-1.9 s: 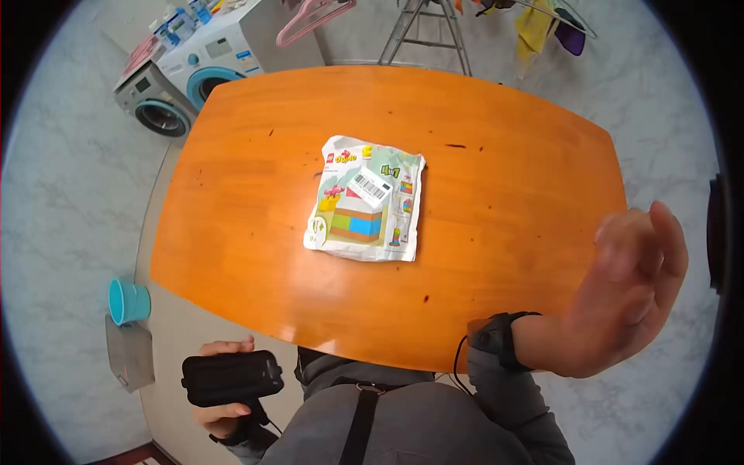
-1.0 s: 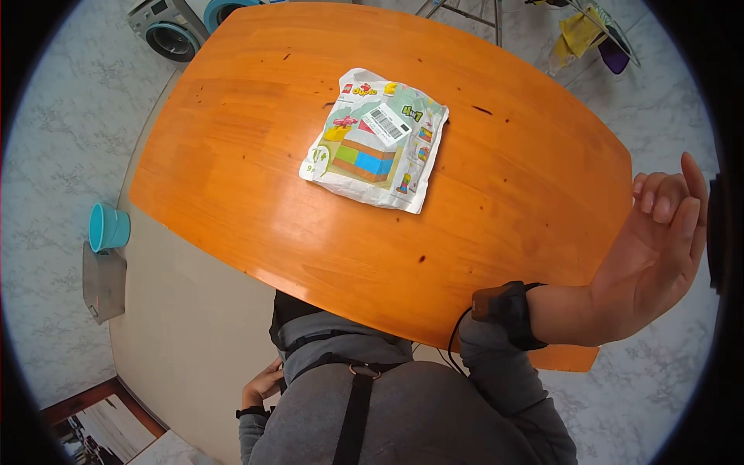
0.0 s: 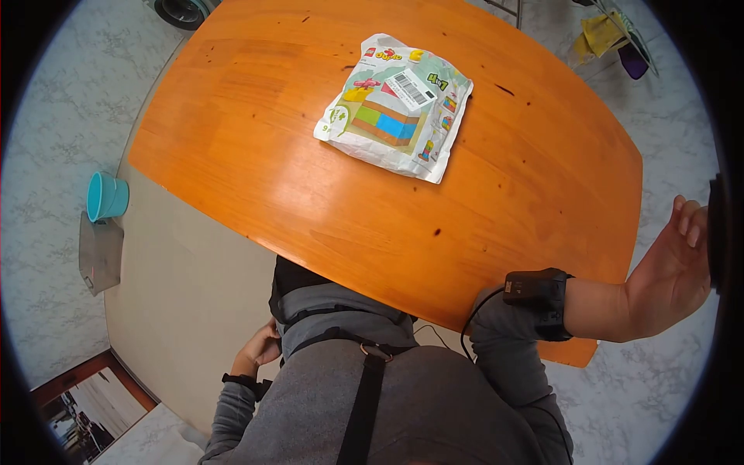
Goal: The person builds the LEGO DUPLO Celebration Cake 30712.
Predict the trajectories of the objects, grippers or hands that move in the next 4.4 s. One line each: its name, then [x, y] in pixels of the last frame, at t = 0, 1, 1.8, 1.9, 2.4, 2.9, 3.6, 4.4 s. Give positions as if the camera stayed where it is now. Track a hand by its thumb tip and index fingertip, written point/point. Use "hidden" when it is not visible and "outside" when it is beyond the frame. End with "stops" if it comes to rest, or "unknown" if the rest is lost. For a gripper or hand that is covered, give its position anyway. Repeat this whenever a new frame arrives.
white LEGO DUPLO bag: [396, 108] [396, 108] [396, 108] [396, 108] [396, 108] [437, 118] [364, 94] [364, 94]
left hand: [280, 333]/[289, 308] [288, 341]/[281, 316] [288, 331]/[281, 315] [287, 329]/[281, 314] [209, 241]/[207, 235] [378, 156]/[391, 108] [333, 54]/[318, 68] [316, 52]/[303, 71]
right hand: [711, 234]/[703, 225] [713, 238]/[696, 221] [708, 226]/[690, 226] [707, 231]/[686, 235] [489, 103]/[492, 100] [479, 148]/[492, 166] [464, 89]/[474, 125] [440, 89]/[447, 123]

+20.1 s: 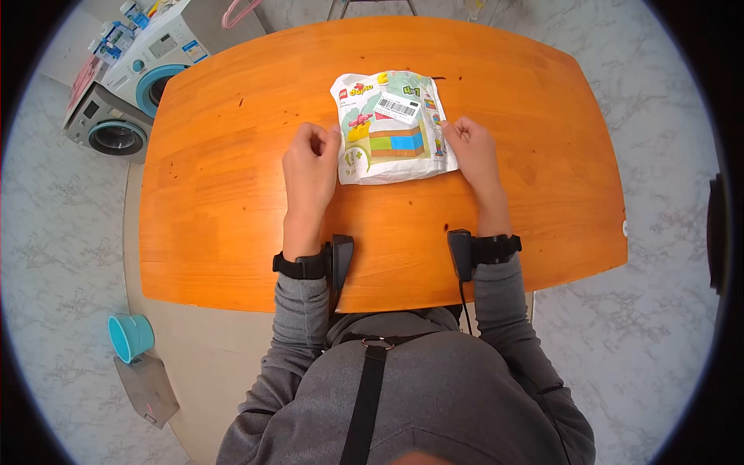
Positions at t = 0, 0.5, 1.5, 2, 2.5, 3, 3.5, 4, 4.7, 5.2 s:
white LEGO DUPLO bag: [392, 128] [392, 128] [394, 130] [401, 137] [399, 143] [404, 152] [413, 156] [417, 162] [410, 145] [378, 119]
left hand: [341, 128]/[330, 149] [300, 116]/[313, 124] [272, 125]/[300, 129] [262, 124]/[297, 128] [253, 125]/[291, 121] [242, 126]/[290, 118] [235, 130]/[294, 113] [213, 138]/[288, 105] [209, 139]/[284, 98] [245, 132]/[246, 183]
right hand: [444, 121]/[455, 139] [463, 111]/[458, 111] [463, 107]/[444, 106] [484, 103]/[457, 104] [489, 108]/[459, 107] [509, 111]/[471, 109] [524, 117]/[479, 109] [550, 124]/[490, 111] [596, 147]/[524, 109] [559, 108]/[507, 70]

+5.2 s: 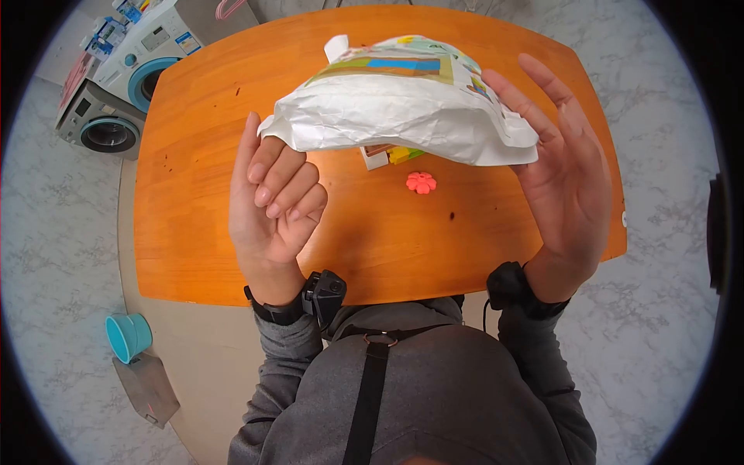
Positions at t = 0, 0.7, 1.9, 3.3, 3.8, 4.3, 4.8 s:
white LEGO DUPLO bag: [401, 102] [277, 143] [273, 133] [275, 146] stops
folded instruction leaflet: hidden [408, 87] [408, 87] [400, 85] [406, 85] [422, 100] [422, 100]
brown DUPLO plate: [377, 150] [377, 150] [377, 150] [377, 150] [377, 150] [388, 150] [353, 206]
left hand: [245, 119]/[248, 173] [194, 177]/[200, 208] [207, 150]/[194, 181] [292, 60]/[269, 95] [352, 50]/[353, 65] [421, 118]/[400, 103] [361, 140]/[355, 157]
right hand: [578, 100]/[520, 59] [326, 107]/[338, 117] unknown

